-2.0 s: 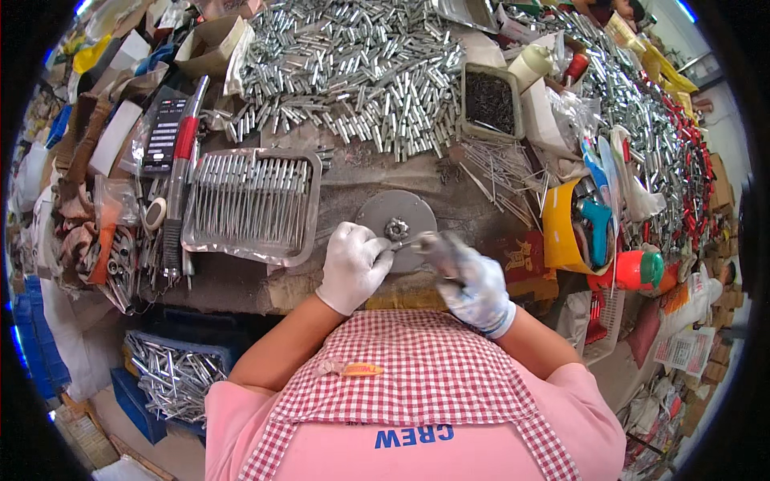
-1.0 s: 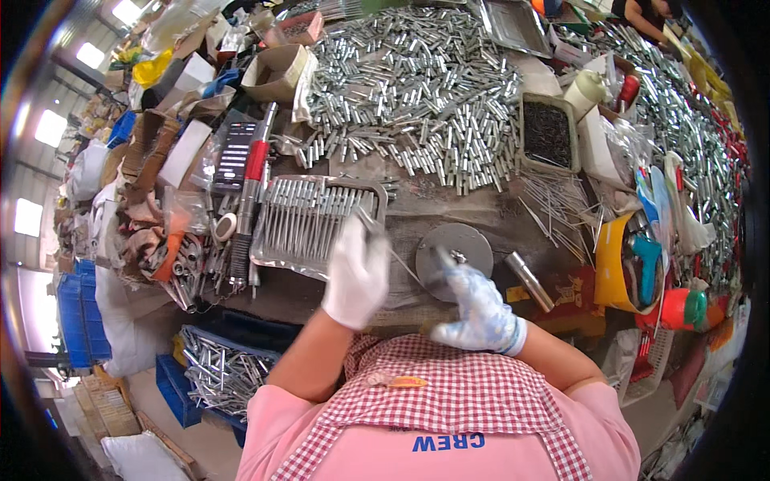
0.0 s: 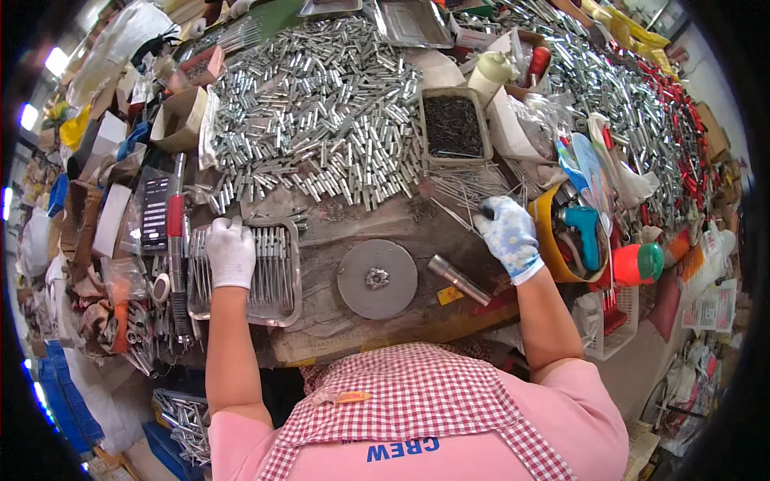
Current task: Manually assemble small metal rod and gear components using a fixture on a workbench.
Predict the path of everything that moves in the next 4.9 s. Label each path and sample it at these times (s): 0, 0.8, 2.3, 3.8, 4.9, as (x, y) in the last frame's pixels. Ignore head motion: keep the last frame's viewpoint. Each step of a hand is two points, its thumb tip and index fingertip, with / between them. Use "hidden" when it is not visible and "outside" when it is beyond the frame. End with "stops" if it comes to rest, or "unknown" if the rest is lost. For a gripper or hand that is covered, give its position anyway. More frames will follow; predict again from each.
thin metal rod: hidden (465, 217) (443, 222) (439, 226) (469, 204)
left hand: (244, 229)/(240, 223) (297, 103)/(274, 88) (203, 154)/(192, 152) (264, 174)/(253, 174) (286, 112)/(269, 118)
right hand: (479, 218)/(485, 207) (479, 242)/(479, 241) (468, 232)/(468, 224) (461, 230)/(462, 225) (471, 220)/(475, 211)

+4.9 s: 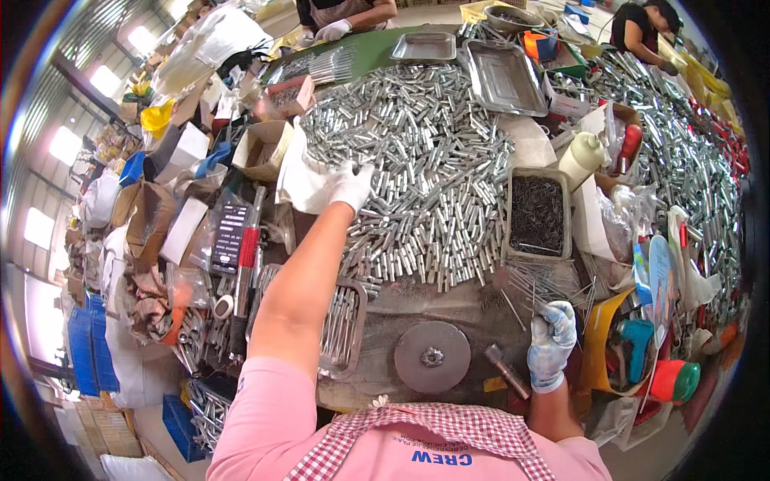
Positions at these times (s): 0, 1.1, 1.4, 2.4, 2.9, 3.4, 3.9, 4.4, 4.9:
thin metal rod: (534, 301) (530, 316) (514, 325) (447, 399) (448, 395) (455, 372) (454, 369) (437, 369) (438, 370)
short silver metal sleeve: hidden hidden hidden (427, 400) (432, 395) (423, 376) (427, 373) stops
left hand: (370, 165)/(353, 166) (330, 249)/(321, 240) (343, 238)/(340, 235) (417, 407)/(419, 399) (421, 398)/(425, 394) (420, 382)/(420, 378) (421, 377)/(421, 373) (424, 377)/(425, 372) (423, 378)/(427, 372)
right hand: (532, 317)/(538, 309) (532, 342)/(533, 331) (518, 353)/(518, 347) (455, 403)/(451, 398) (456, 399)/(451, 391) (497, 278)/(508, 273) (498, 315)/(501, 304) (440, 380)/(437, 374) (442, 382)/(441, 376)

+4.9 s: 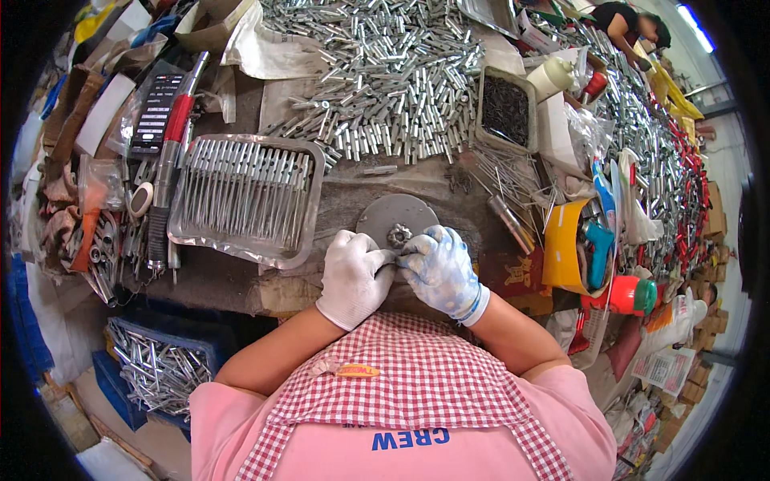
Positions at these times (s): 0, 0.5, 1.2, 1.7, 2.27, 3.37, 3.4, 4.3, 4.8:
thick metal cylinder striking tool: (511, 224) (511, 224) (511, 224) (511, 224) (511, 224) (436, 283) (424, 284) (490, 256) (490, 256)
thin metal rod: (402, 256) (402, 256) (404, 255) hidden hidden (426, 253) (429, 253) (400, 264) (188, 184)
short silver metal sleeve: (392, 259) (391, 259) (394, 259) (389, 258) (391, 259) (394, 258) (389, 259) (368, 245) (191, 160)
left hand: (386, 267)/(391, 257) (385, 266)/(387, 258) (387, 266)/(388, 257) (386, 269)/(386, 260) (388, 264)/(387, 257) (385, 264)/(387, 255) (384, 265)/(386, 257) (396, 259)/(374, 222) (204, 191)/(197, 175)
right hand: (405, 272)/(405, 264) (401, 270)/(401, 261) (409, 267)/(406, 260) (396, 265)/(407, 255) (403, 280)/(402, 261) (433, 300)/(436, 258) (432, 302)/(432, 262) (396, 278)/(393, 276) (520, 231)/(525, 225)

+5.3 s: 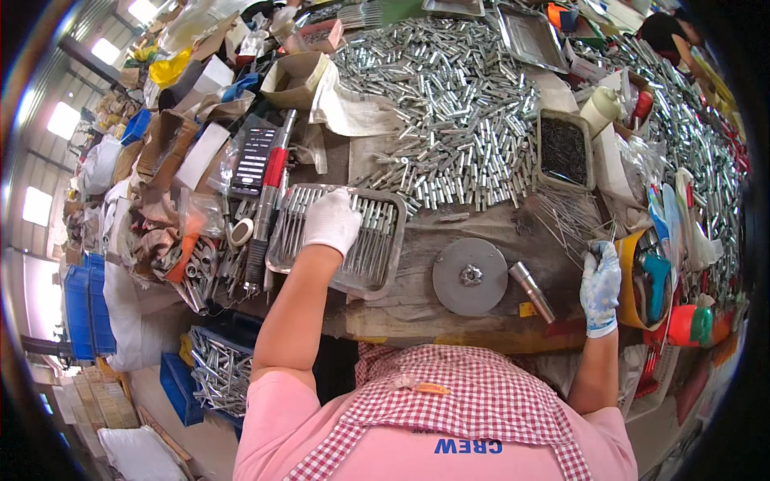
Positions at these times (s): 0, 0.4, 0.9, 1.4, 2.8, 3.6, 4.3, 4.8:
thin metal rod: hidden (544, 268) (518, 279) (494, 290) stops
left hand: (352, 210)/(346, 206) (423, 205)/(417, 191) (448, 223)/(448, 214) (459, 295)/(460, 288) (461, 301)/(462, 293) stops
right hand: (589, 256)/(591, 249) (552, 277)/(547, 266) (528, 286)/(527, 276) (504, 293)/(504, 287) (535, 238)/(536, 227) (525, 262)/(520, 256) (476, 300)/(477, 296) (526, 303)/(552, 257)

